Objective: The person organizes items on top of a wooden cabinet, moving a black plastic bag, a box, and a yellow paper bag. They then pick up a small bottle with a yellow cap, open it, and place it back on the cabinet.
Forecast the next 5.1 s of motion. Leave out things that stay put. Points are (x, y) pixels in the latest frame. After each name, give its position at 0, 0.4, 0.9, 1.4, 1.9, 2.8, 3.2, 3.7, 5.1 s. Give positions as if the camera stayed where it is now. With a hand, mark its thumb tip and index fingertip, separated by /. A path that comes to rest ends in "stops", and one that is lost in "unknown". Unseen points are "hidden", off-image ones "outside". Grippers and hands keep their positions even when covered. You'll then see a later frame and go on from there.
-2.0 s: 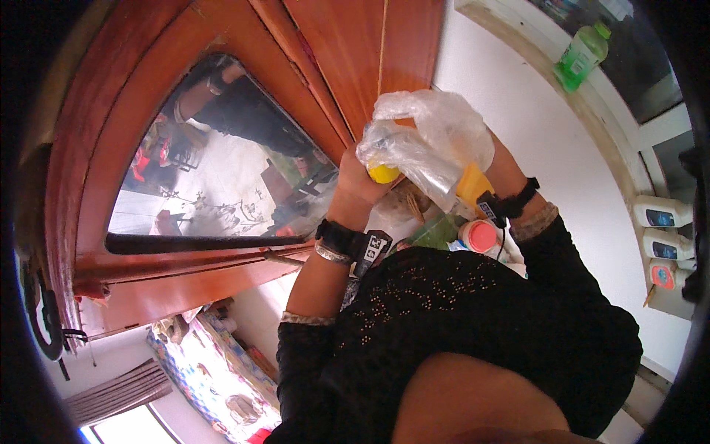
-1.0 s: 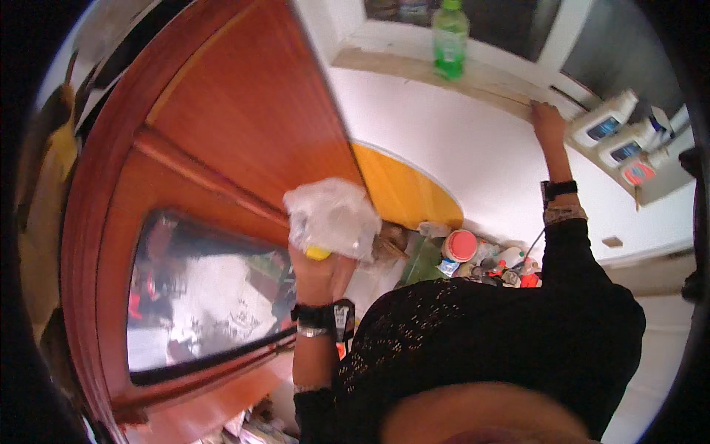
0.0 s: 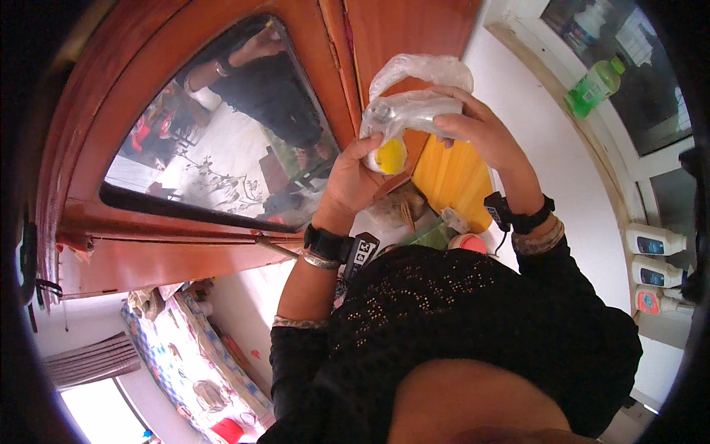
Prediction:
translucent plastic bag: (413, 102) (401, 109) (414, 118) (399, 130) (393, 149) (349, 125) (345, 101) (373, 77) (369, 90)
small white bottle with yellow cap: (386, 157) (381, 162) (381, 164) (361, 162) (354, 181) (329, 175) (371, 169) (382, 135) (406, 79)
left hand: (369, 131)/(391, 124) (363, 128)/(391, 126) (363, 124)/(388, 121) (362, 143)/(370, 127) (331, 126)/(346, 123) (310, 88)/(332, 103) (314, 72)/(337, 91) (340, 55)/(348, 59) (323, 146)/(315, 107)
right hand: (441, 119)/(429, 97) (444, 136)/(428, 112) (438, 150)/(425, 126) (408, 155)/(395, 137) (403, 169)/(396, 152) (394, 158)/(380, 128) (368, 125)/(351, 98) (343, 83)/(342, 67) (373, 40)/(382, 39)

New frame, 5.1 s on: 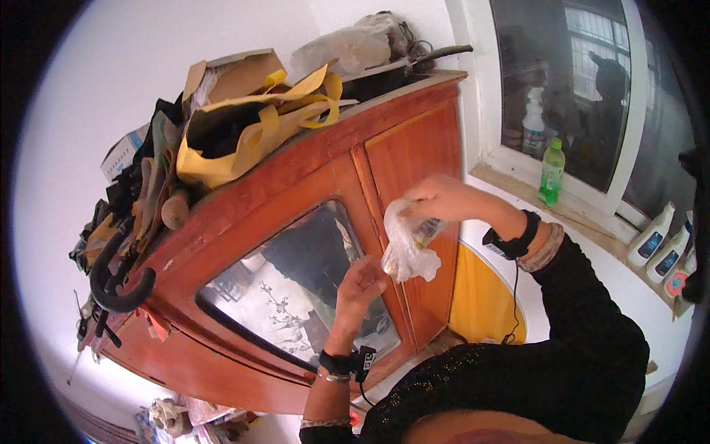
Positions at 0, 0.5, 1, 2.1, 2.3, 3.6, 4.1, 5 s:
translucent plastic bag: (408, 242) (387, 63) (371, 86) (355, 91) (362, 86) (356, 72) (351, 76) (347, 77)
small white bottle with yellow cap: (427, 231) (418, 77) hidden hidden hidden hidden hidden hidden
left hand: (382, 283)/(374, 259) (351, 309)/(347, 294) (340, 334)/(338, 325) (345, 340)/(345, 334) (343, 346)/(343, 340) (341, 359)/(341, 354) (375, 327)/(376, 324) (378, 270)/(377, 266)
right hand: (406, 211)/(409, 209) (399, 33)/(401, 43) (364, 55)/(373, 57) (366, 81)/(355, 68) (371, 85)/(359, 63) (337, 106)/(349, 106) (346, 90)/(359, 105) (340, 103)/(352, 105)

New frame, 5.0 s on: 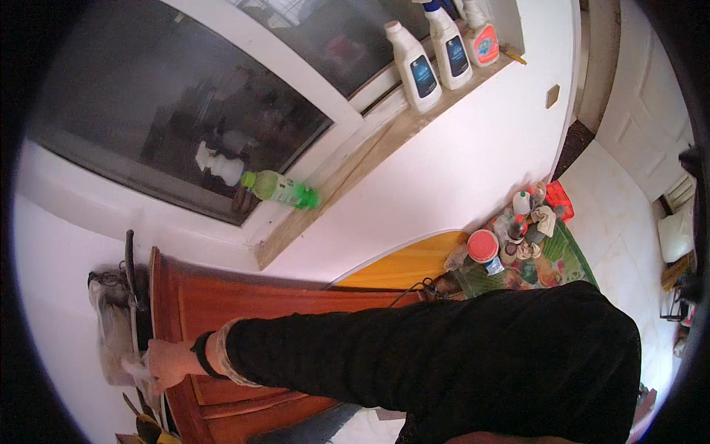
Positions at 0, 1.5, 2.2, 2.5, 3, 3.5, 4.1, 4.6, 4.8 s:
translucent plastic bag: (140, 375) (145, 367) (147, 360) (140, 353) (141, 342) (309, 422) (357, 438) (359, 424) (366, 423)
small white bottle with yellow cap: hidden hidden hidden hidden (153, 364) (332, 437) outside (396, 436) (392, 429)
left hand: (328, 403)/(324, 399) outside outside outside outside (321, 439)/(285, 442) outside (370, 443)/(375, 438) (377, 442)/(381, 435)
right hand: (162, 395)/(166, 377) (164, 386)/(167, 371) (142, 374)/(128, 342) (122, 352)/(117, 334) (97, 325)/(106, 330) (276, 432)/(277, 425) (308, 403)/(321, 410) (344, 424)/(344, 424) (324, 420)/(332, 426)

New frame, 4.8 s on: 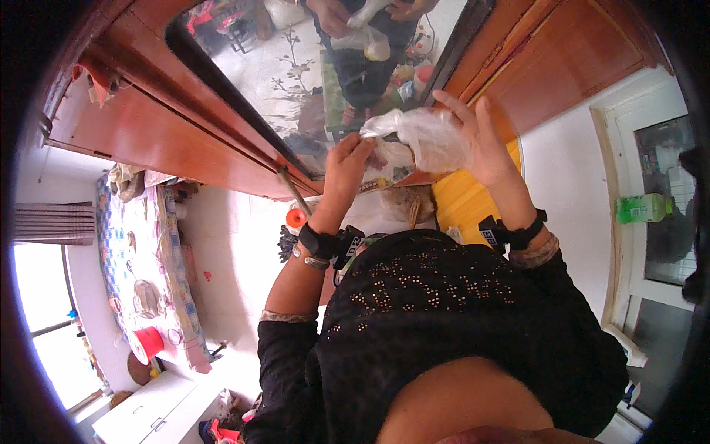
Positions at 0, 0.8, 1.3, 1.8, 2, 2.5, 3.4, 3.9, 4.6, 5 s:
translucent plastic bag: (413, 139) (400, 167) (404, 146) (395, 166) (401, 153) (404, 153) (403, 151) (391, 147) (354, 160) (376, 173)
small white bottle with yellow cap: (390, 169) (384, 177) (381, 183) (378, 209) (388, 200) hidden hidden hidden (335, 216) (339, 205)
left hand: (372, 141)/(380, 148) (363, 158)/(366, 168) (372, 176)/(367, 183) (386, 171)/(389, 165) (371, 166)/(373, 166) (390, 161)/(393, 162) (411, 171)/(403, 158) (382, 159)/(389, 152) (305, 135)/(318, 134) (344, 129)/(361, 131)
right hand: (470, 103)/(433, 95) (432, 147)/(414, 112) (440, 129)/(429, 120) (415, 136)/(408, 136) (432, 121)/(424, 118) (409, 125)/(403, 124) (404, 123)/(395, 124) (407, 113)/(392, 115) (399, 173)/(403, 164) (379, 162)/(369, 159)

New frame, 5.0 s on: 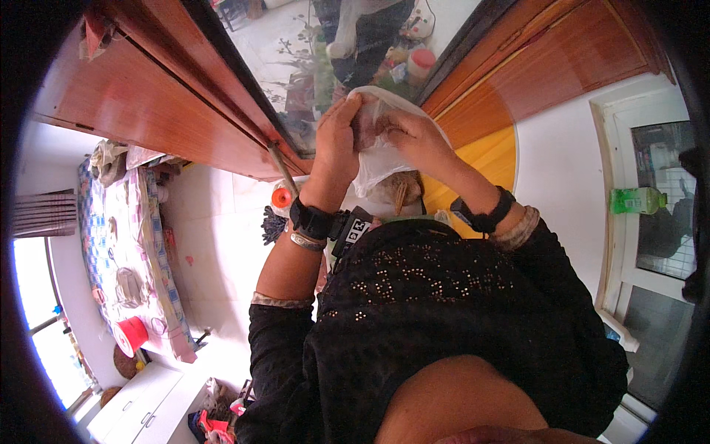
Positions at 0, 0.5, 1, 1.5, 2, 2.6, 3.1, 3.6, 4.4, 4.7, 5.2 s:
translucent plastic bag: (386, 144) (403, 138) (395, 162) (412, 138) (411, 137) (412, 134) (404, 131) (417, 137) (380, 146) (393, 131) (386, 135)
small white bottle with yellow cap: (345, 177) (350, 164) (354, 152) (362, 126) (365, 126) (373, 131) (375, 138) (381, 137) (388, 129) (392, 125) (390, 133)
left hand: (356, 96)/(373, 100) (368, 106)/(383, 112) (444, 138)/(449, 153) (483, 148)/(493, 156) (485, 141)/(493, 154) (477, 136)/(487, 147) (443, 130)/(450, 129) (410, 166)/(401, 154) (359, 128)/(372, 130) (384, 146)/(381, 145) (364, 134)/(372, 135)
right hand: (390, 133)/(377, 130) (393, 155)/(388, 140) (388, 166)/(383, 152) (392, 141)/(387, 128) (382, 129)/(378, 116) (384, 130)/(393, 118) (396, 139)/(387, 126) (384, 138)/(386, 118) (391, 159)/(383, 139) (402, 131)/(392, 117) (400, 126)/(393, 123)

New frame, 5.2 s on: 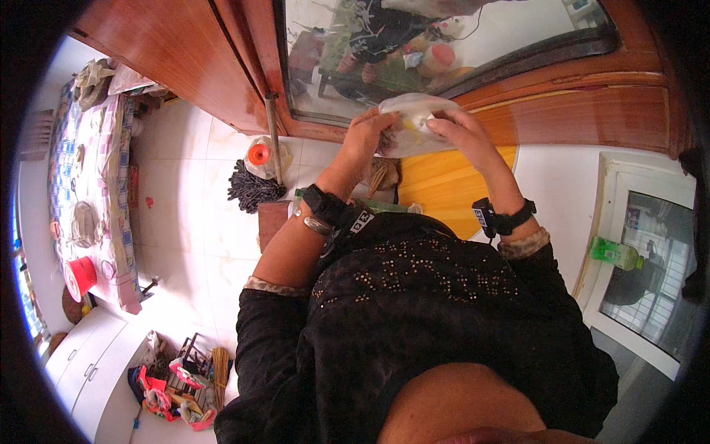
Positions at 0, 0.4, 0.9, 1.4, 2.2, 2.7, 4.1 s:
translucent plastic bag: (415, 122) (415, 129) (428, 124) (427, 129) (429, 132) (424, 134) (442, 151)
small white bottle with yellow cap: (419, 122) (424, 121) (437, 126) (441, 129) (442, 125) (437, 116) (452, 113)
left hand: (393, 114)/(399, 118) (389, 101)/(400, 111) (424, 139)/(422, 133) (418, 128)/(422, 118) (414, 111)/(421, 107) (404, 104)/(413, 101) (464, 147)/(446, 105)
right hand: (434, 119)/(424, 112) (432, 105)/(415, 102) (434, 112)/(434, 104) (446, 114)/(436, 115) (456, 104)/(439, 100) (446, 114)/(443, 87) (486, 97)/(455, 85)

